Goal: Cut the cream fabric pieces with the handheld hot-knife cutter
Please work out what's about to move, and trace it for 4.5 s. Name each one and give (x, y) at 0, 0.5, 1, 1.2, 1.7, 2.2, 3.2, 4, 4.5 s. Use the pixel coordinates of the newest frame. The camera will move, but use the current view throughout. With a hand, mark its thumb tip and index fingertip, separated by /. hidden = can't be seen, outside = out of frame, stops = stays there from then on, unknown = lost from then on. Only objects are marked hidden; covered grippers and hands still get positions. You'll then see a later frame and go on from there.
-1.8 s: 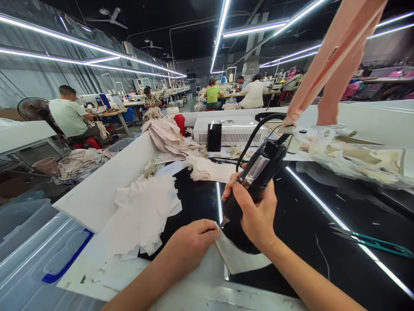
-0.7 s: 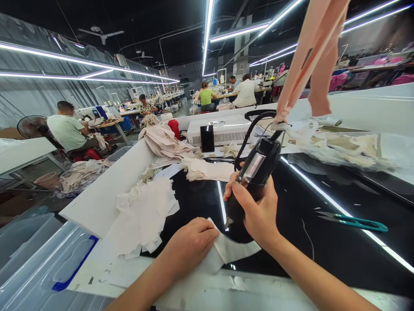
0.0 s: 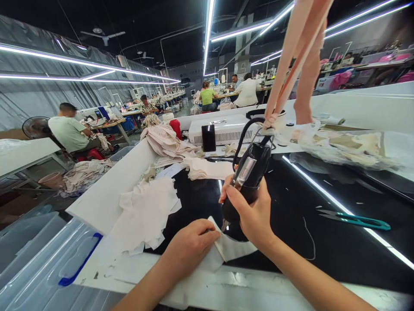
black handheld hot-knife cutter: (248, 178) (275, 178) (302, 190) (301, 191) (256, 179) (253, 180) (290, 188) (268, 183) (268, 177)
cream fabric piece: (223, 247) (223, 248) (229, 248) (229, 248) (228, 247) (229, 248) (208, 232) stops
left hand: (214, 236)/(221, 238) (219, 237)/(224, 236) (225, 246)/(231, 246) (226, 250)/(231, 247) (223, 250)/(231, 246) (222, 248)/(231, 245) (233, 253)/(240, 249) stops
right hand: (224, 184)/(235, 180) (245, 184)/(257, 180) (266, 199)/(278, 183) (265, 200)/(278, 190) (231, 187)/(244, 185) (230, 186)/(243, 183) (258, 195)/(274, 191) (241, 190)/(256, 180) (242, 187)/(255, 177)

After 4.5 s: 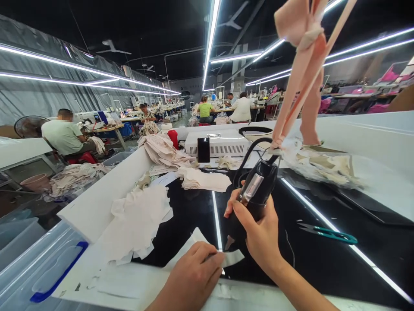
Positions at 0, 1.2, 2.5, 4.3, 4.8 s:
black handheld hot-knife cutter: (254, 190) (297, 187) stops
cream fabric piece: (197, 242) (207, 188) (208, 183) (204, 185) (204, 185)
cream fabric piece: hidden hidden hidden (177, 219) (181, 232)
left hand: (220, 264)/(227, 259) (191, 175)/(194, 173) (175, 180)/(172, 177) (175, 206)/(167, 209) unknown
right hand: (229, 198)/(242, 189) (214, 193)/(211, 194) (220, 184)/(218, 182) (200, 212)/(196, 216) unknown

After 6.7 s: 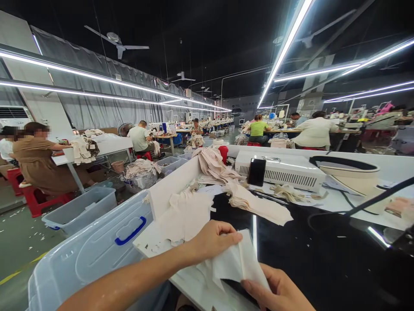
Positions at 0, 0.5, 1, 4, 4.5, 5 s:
black handheld hot-knife cutter: (402, 255) (402, 255) hidden hidden (381, 237) (389, 252)
cream fabric piece: (239, 262) (238, 267) (239, 256) (259, 262) (254, 259) (251, 257)
left hand: (245, 237)/(236, 245) (244, 239)/(234, 248) (246, 233)/(242, 243) (283, 301)/(280, 292) (275, 298)/(280, 293) (288, 306)/(281, 304)

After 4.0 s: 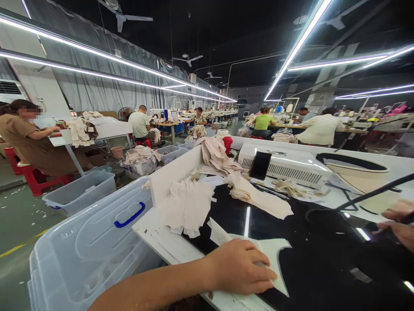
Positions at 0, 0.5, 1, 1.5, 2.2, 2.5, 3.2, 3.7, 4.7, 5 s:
black handheld hot-knife cutter: hidden (398, 239) (398, 255) (396, 254) (394, 255) (395, 254) (396, 255) (398, 257) (393, 252) (392, 252)
cream fabric piece: (254, 251) (250, 247) (248, 245) (247, 245) (246, 244) (246, 244) (245, 247) stops
left hand: (275, 286)/(271, 277) (268, 283)/(273, 279) (279, 291)/(273, 289) (274, 284)/(273, 291) (271, 276)/(276, 281) (271, 276)/(280, 290) (267, 281)/(279, 289) (266, 280)/(275, 285) stops

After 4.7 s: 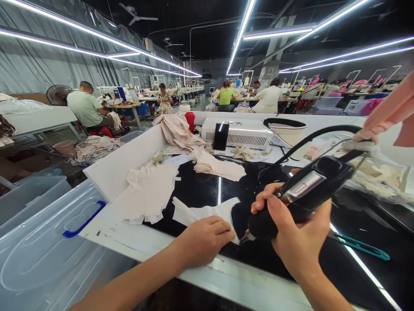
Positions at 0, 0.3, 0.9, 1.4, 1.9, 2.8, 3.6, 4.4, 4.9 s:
black handheld hot-knife cutter: (304, 190) (303, 190) (300, 190) (310, 187) (310, 187) (308, 187) (305, 190) (310, 182) (312, 178)
cream fabric piece: (207, 214) (207, 214) (207, 215) (207, 215) (207, 215) (207, 214) (206, 215) (211, 229) (198, 226)
left hand: (224, 237)/(235, 238) (224, 237)/(235, 237) (225, 238)/(236, 238) (223, 238)/(237, 239) (224, 238)/(236, 238) (225, 237)/(237, 238) (224, 237)/(235, 238) (240, 247)/(246, 246) (243, 237)/(249, 233)
right hand: (263, 191)/(288, 187) (261, 193)/(287, 189) (254, 195)/(285, 191) (262, 192)/(292, 182) (261, 192)/(292, 181) (261, 192)/(293, 178) (260, 193)/(290, 183) unknown

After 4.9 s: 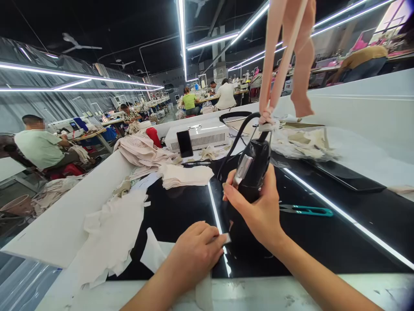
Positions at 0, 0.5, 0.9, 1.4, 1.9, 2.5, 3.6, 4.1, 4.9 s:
black handheld hot-knife cutter: (249, 173) (248, 175) (256, 176) (260, 182) (264, 180) (264, 183) (249, 178) (254, 177) (252, 180)
cream fabric piece: (176, 254) (176, 253) (178, 252) (179, 253) (188, 255) (185, 254) (187, 252) (187, 251) (184, 252)
left hand: (223, 246)/(227, 239) (221, 244)/(226, 238) (223, 244)/(226, 240) (221, 249)/(227, 242) (210, 247)/(216, 247) (216, 252)/(225, 245) (217, 250)/(225, 252) (216, 250)/(224, 253) (214, 249)/(223, 249)
right hand: (223, 183)/(239, 164) (222, 185)/(237, 169) (226, 187)/(243, 177) (227, 192)/(246, 181) (231, 192)/(254, 180) (231, 193)/(257, 173) (218, 188)/(240, 164) (222, 188)/(246, 164) (221, 190)/(243, 169)

